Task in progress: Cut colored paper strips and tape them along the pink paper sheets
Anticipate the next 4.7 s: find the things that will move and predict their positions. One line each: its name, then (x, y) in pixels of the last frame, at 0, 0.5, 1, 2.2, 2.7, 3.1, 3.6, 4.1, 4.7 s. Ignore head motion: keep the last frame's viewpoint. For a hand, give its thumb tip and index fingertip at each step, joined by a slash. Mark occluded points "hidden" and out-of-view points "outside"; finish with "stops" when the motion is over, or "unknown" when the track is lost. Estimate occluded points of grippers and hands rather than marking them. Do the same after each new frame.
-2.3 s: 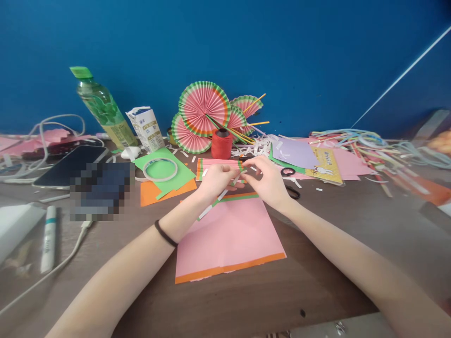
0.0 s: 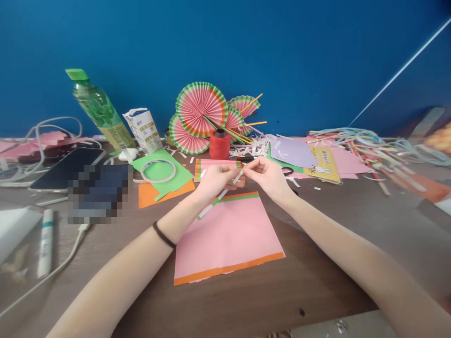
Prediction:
green paper strip with white tape: (225, 192) (224, 191) (238, 179) (218, 188) stops
roll of white double-sided tape: (158, 171) (158, 171) (158, 171) (159, 167) (177, 161) (197, 154) (225, 168) stops
left hand: (243, 170)/(244, 176) (244, 173)/(241, 178) (236, 180)/(235, 183) (169, 174)/(169, 162) unknown
right hand: (244, 170)/(249, 172) (244, 172)/(252, 168) (244, 168)/(244, 167) (242, 183)/(238, 186) (242, 180)/(239, 181) (244, 177)/(237, 171) (241, 178)/(237, 160) (242, 180)/(235, 164) (241, 185)/(236, 163)

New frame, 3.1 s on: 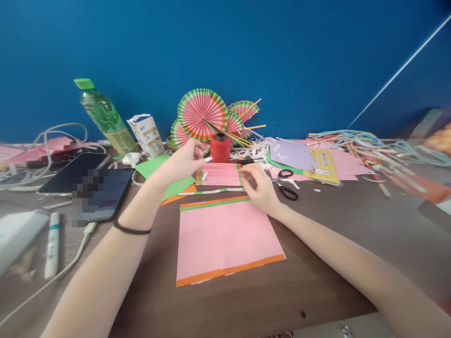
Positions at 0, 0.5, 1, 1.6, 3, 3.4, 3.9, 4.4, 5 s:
roll of white double-sided tape: (199, 158) (226, 171) (225, 173) (225, 172) (222, 171) (219, 172) (221, 174) (224, 177) (225, 178)
left hand: (204, 163)/(204, 152) (238, 179)/(241, 175) (230, 189)/(237, 182) (226, 190)/(227, 190) (235, 178)/(242, 174) (233, 177)/(234, 180) (228, 183)/(234, 188) (231, 185)/(235, 190) (232, 184)/(235, 193)
right hand: (245, 179)/(238, 174) (242, 181)/(238, 163) (243, 183)/(235, 167) (242, 188)/(237, 166) (241, 189)/(233, 166) (240, 190)/(231, 171) (240, 184)/(240, 181) (242, 182)/(242, 184) (244, 182)/(242, 185)

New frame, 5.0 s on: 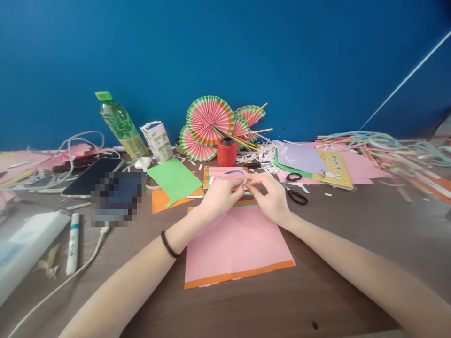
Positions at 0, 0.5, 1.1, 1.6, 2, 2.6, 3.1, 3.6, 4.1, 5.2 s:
green paper strip with white tape: (247, 193) (247, 193) (247, 193) (247, 193) (245, 193) (243, 186) stops
roll of white double-sided tape: (233, 181) (231, 184) (186, 173) (184, 179) stops
left hand: (239, 187)/(242, 196) (242, 186)/(241, 197) (203, 173)/(198, 180) (223, 186)/(223, 189) (242, 196)/(241, 196) (241, 186)/(243, 192) (240, 188)/(246, 191) (241, 190)/(247, 191) (242, 186)/(241, 192) (240, 185)/(240, 191)
right hand: (251, 186)/(249, 188) (252, 185)/(250, 189) (256, 194)/(256, 187) (257, 194)/(258, 185) (252, 196)/(253, 184) (247, 185)/(248, 186) (247, 185)/(248, 186) (247, 185)/(248, 186) (247, 185)/(242, 186) (252, 180)/(250, 184)

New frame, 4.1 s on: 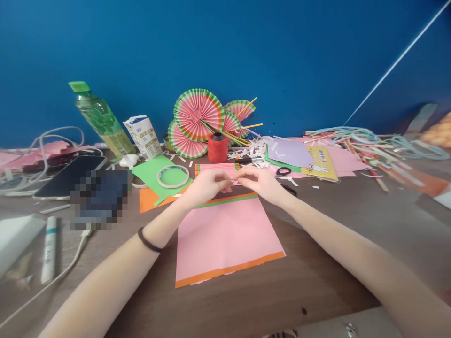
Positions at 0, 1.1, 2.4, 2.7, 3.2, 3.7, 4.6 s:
green paper strip with white tape: (234, 182) (232, 181) (233, 183) (232, 183) (233, 182) (226, 176) (231, 182)
right hand: (238, 181)/(233, 182) (242, 176)/(240, 180) (240, 186)/(236, 188) (240, 187)/(235, 188) (240, 187)/(236, 189) (261, 160)/(259, 163) (235, 186)/(233, 191)

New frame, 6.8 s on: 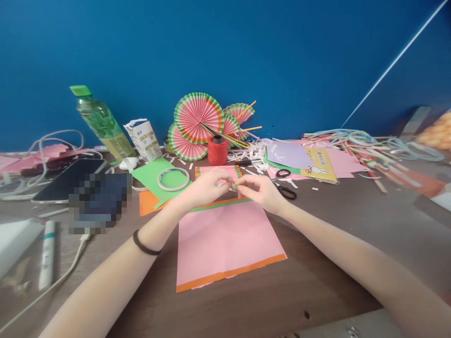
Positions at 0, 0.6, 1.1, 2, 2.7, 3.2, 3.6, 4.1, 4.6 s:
left hand: (231, 183)/(234, 192) (184, 163)/(185, 169) (211, 177)/(218, 171) (228, 182)/(229, 188) (231, 183)/(233, 190) (230, 184)/(232, 193) (230, 182)/(232, 191) (205, 175)/(204, 182) (181, 167)/(187, 165)
right hand: (238, 188)/(235, 192) (258, 168)/(257, 171) (253, 171)/(253, 173) (237, 186)/(234, 187) (238, 187)/(237, 193) (237, 188)/(238, 194) (237, 187)/(235, 193) (240, 183)/(237, 189) (243, 180)/(239, 186)

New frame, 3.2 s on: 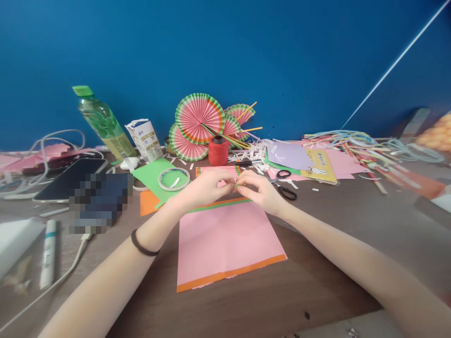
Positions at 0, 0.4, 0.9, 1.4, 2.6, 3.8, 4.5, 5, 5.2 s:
green paper strip with white tape: (235, 184) (235, 184) (231, 179) (232, 178) (234, 175) (239, 181) (238, 182) (240, 182) (241, 178)
left hand: (231, 185)/(232, 194) (231, 182)/(233, 192) (206, 175)/(205, 182) (182, 167)/(188, 165) (218, 183)/(218, 184) (234, 181)/(237, 186) (235, 182)/(235, 188) (237, 181)/(237, 188) (224, 174)/(224, 181)
right hand: (238, 188)/(239, 194) (238, 188)/(236, 193) (241, 183)/(238, 189) (244, 181)/(240, 186) (252, 173)/(247, 178) (242, 186)/(238, 192) (242, 187)/(239, 192) (243, 184)/(240, 191) (245, 180)/(243, 187)

